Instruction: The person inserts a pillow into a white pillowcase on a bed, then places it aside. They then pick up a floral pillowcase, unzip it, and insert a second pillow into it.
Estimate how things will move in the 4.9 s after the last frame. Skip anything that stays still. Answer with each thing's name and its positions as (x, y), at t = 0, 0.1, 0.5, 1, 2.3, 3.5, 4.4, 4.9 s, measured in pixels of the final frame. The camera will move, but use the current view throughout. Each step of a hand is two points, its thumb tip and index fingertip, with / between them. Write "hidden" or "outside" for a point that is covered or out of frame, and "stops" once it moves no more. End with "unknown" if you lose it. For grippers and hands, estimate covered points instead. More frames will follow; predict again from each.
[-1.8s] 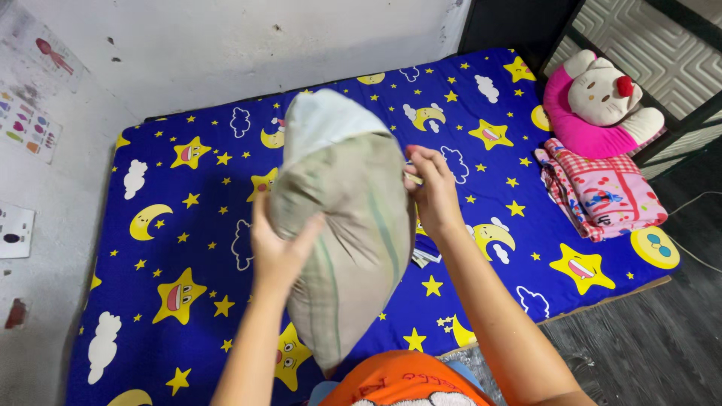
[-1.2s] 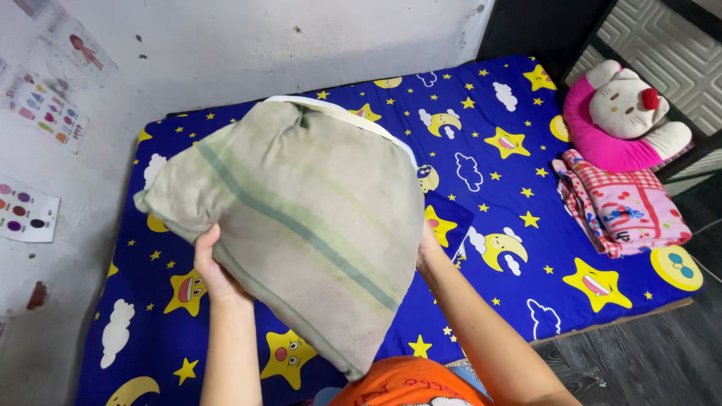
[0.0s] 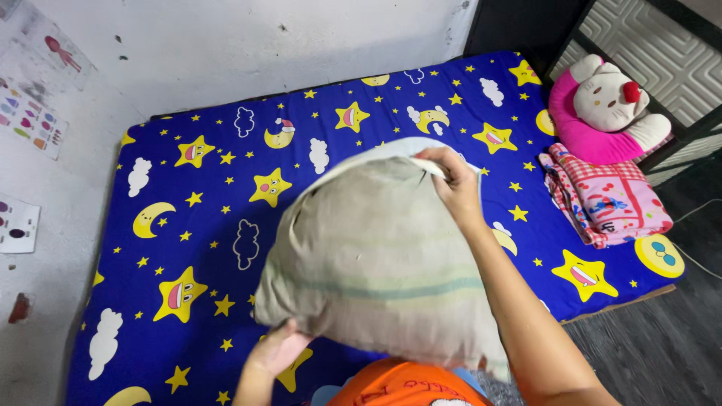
green striped pillow: (378, 259) (385, 271) (380, 285) (395, 303) (371, 277) (348, 270) (356, 275) (406, 248)
white pillowcase: (406, 150) (452, 171) (441, 194) (396, 190) (336, 171) (374, 159) (354, 165) (348, 153)
left hand: (295, 317)/(308, 291) (271, 305)/(290, 283) (334, 232)/(337, 201) (347, 245)/(350, 245) (342, 203)/(331, 210) (296, 193)/(300, 198) (309, 194)/(315, 205) (370, 231)/(360, 228)
right hand: (434, 172)/(425, 158) (421, 182)/(413, 171) (385, 205)/(382, 188) (390, 225)/(382, 203) (379, 172)/(385, 166) (365, 186)/(362, 186) (357, 223)/(357, 191) (422, 172)/(428, 155)

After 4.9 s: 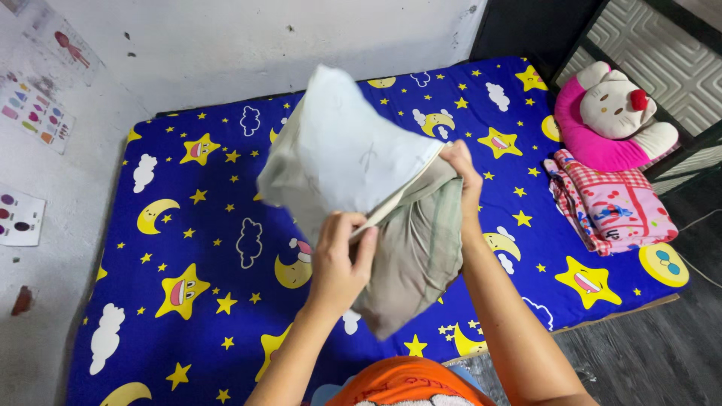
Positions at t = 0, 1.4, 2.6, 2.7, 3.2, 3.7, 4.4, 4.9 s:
green striped pillow: (406, 248) (358, 199) (371, 239) (363, 240) (349, 252) (333, 264) (336, 276) (336, 289)
white pillowcase: (350, 152) (269, 151) (267, 181) (251, 166) (312, 149) (304, 141) (328, 173) (362, 194)
left hand: (371, 231)/(361, 228) (276, 155)/(277, 149) (381, 161)/(362, 164) (394, 171)/(366, 172) (309, 184)/(304, 172) (311, 176)/(304, 172) (260, 179)/(254, 179) (274, 185)/(268, 187)
right hand: (423, 173)/(429, 156) (433, 202)/(430, 185) (373, 232)/(361, 186) (368, 223)/(364, 180) (392, 200)/(386, 192) (371, 216)/(370, 206) (372, 209)/(383, 218) (365, 255)/(390, 246)

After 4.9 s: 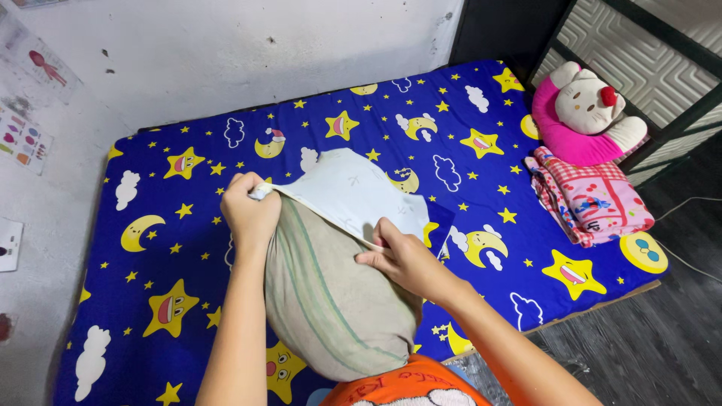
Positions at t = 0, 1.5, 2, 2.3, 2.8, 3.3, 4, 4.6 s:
green striped pillow: (333, 293) (356, 225) (337, 203) (323, 191) (349, 196) (355, 193) (353, 191) (349, 159)
white pillowcase: (355, 197) (409, 272) (398, 247) (393, 251) (365, 278) (366, 280) (324, 262) (344, 271)
left hand: (268, 193)/(262, 195) (285, 224)/(281, 211) (268, 205)/(262, 206) (258, 200)/(251, 206) (232, 201)/(256, 187) (257, 211)/(267, 207) (280, 195)/(265, 156) (265, 180)/(262, 162)
right hand: (361, 257)/(384, 248) (433, 170)/(418, 174) (413, 163)/(416, 166) (406, 167)/(404, 169) (417, 194)/(415, 170) (423, 203)/(421, 195) (408, 250)/(402, 237) (396, 195)/(398, 190)

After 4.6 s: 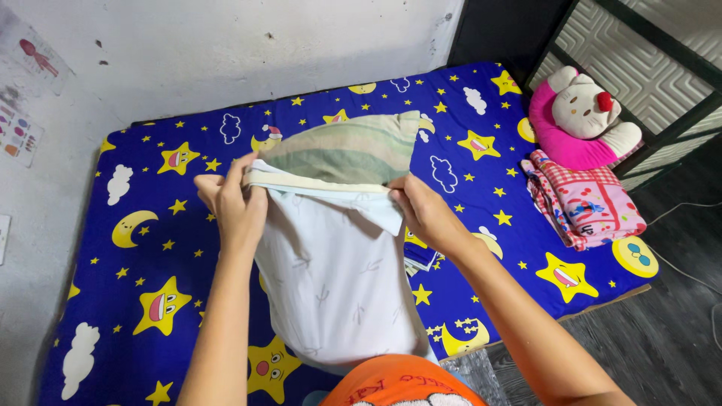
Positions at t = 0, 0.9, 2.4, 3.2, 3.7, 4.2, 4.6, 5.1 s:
green striped pillow: (344, 158) (372, 172) hidden (352, 237) (369, 246) (351, 257) (353, 263) (399, 264)
white pillowcase: (338, 271) (350, 269) (362, 247) (323, 292) (295, 229) (346, 304) (341, 311) (362, 307)
left hand: (259, 178)/(256, 160) (290, 192)/(313, 188) (354, 199)/(352, 208) (353, 169)/(337, 175) (398, 200)/(365, 218) (316, 180)/(318, 191) (334, 206)/(332, 216) (402, 228)/(388, 244)
right hand: (391, 195)/(393, 189) (396, 208)/(408, 215) (379, 173)/(380, 181) (336, 267)/(318, 240) (301, 271)/(294, 263) (367, 217)/(381, 188) (358, 228)/(357, 231) (329, 274)/(324, 263)

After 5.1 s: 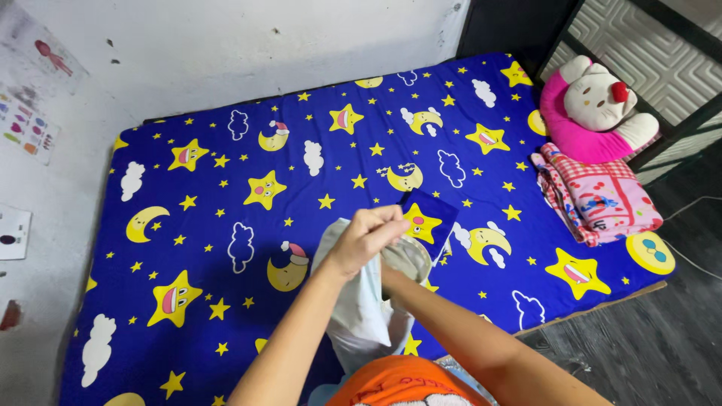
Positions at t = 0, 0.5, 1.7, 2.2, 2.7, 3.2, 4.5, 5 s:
green striped pillow: (400, 262) (355, 252) (338, 295) (330, 230) (393, 175) (385, 180) hidden hidden
white pillowcase: (363, 304) (343, 301) (313, 272) (339, 286) (381, 226) (362, 228) (366, 286) (371, 283)
left hand: (403, 226)/(390, 242) (320, 191)/(311, 215) (330, 173)/(328, 165) (295, 207)/(270, 178) (319, 217)/(310, 192) (288, 153)/(307, 148) (334, 220)/(340, 217) (339, 220)/(337, 215)
right hand: (331, 272)/(326, 261) (374, 224)/(378, 227) (338, 270)/(356, 274) (358, 208)/(358, 226) (433, 157)/(426, 168) (432, 177)/(443, 166) (340, 231)/(346, 228) (364, 223)/(367, 224)

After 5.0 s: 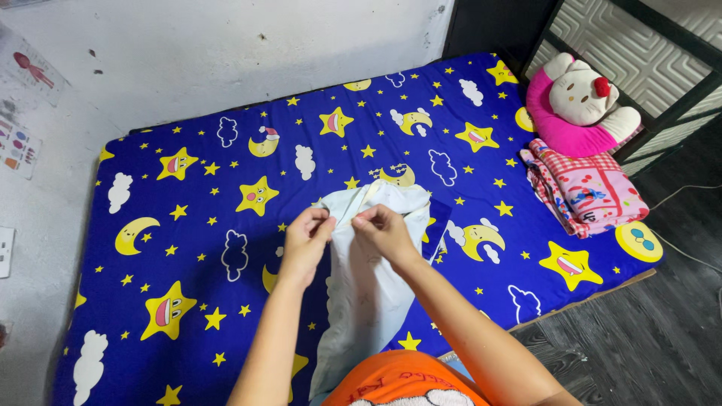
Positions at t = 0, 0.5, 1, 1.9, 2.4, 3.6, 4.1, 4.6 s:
white pillowcase: (367, 282) (337, 279) (335, 291) (338, 294) (348, 288) (341, 238) (395, 252) (354, 247)
left hand: (333, 220)/(331, 216) (266, 228)/(266, 229) (352, 253)/(346, 241) (353, 284)/(355, 275) (290, 259)/(287, 255) (255, 219)/(254, 213) (350, 247)/(358, 248) (272, 222)/(311, 222)
right hand: (358, 223)/(361, 223) (387, 218)/(389, 219) (364, 238)/(366, 237) (369, 242)/(362, 226) (408, 193)/(411, 202) (415, 199)/(411, 210) (391, 224)/(386, 231) (346, 284)/(348, 276)

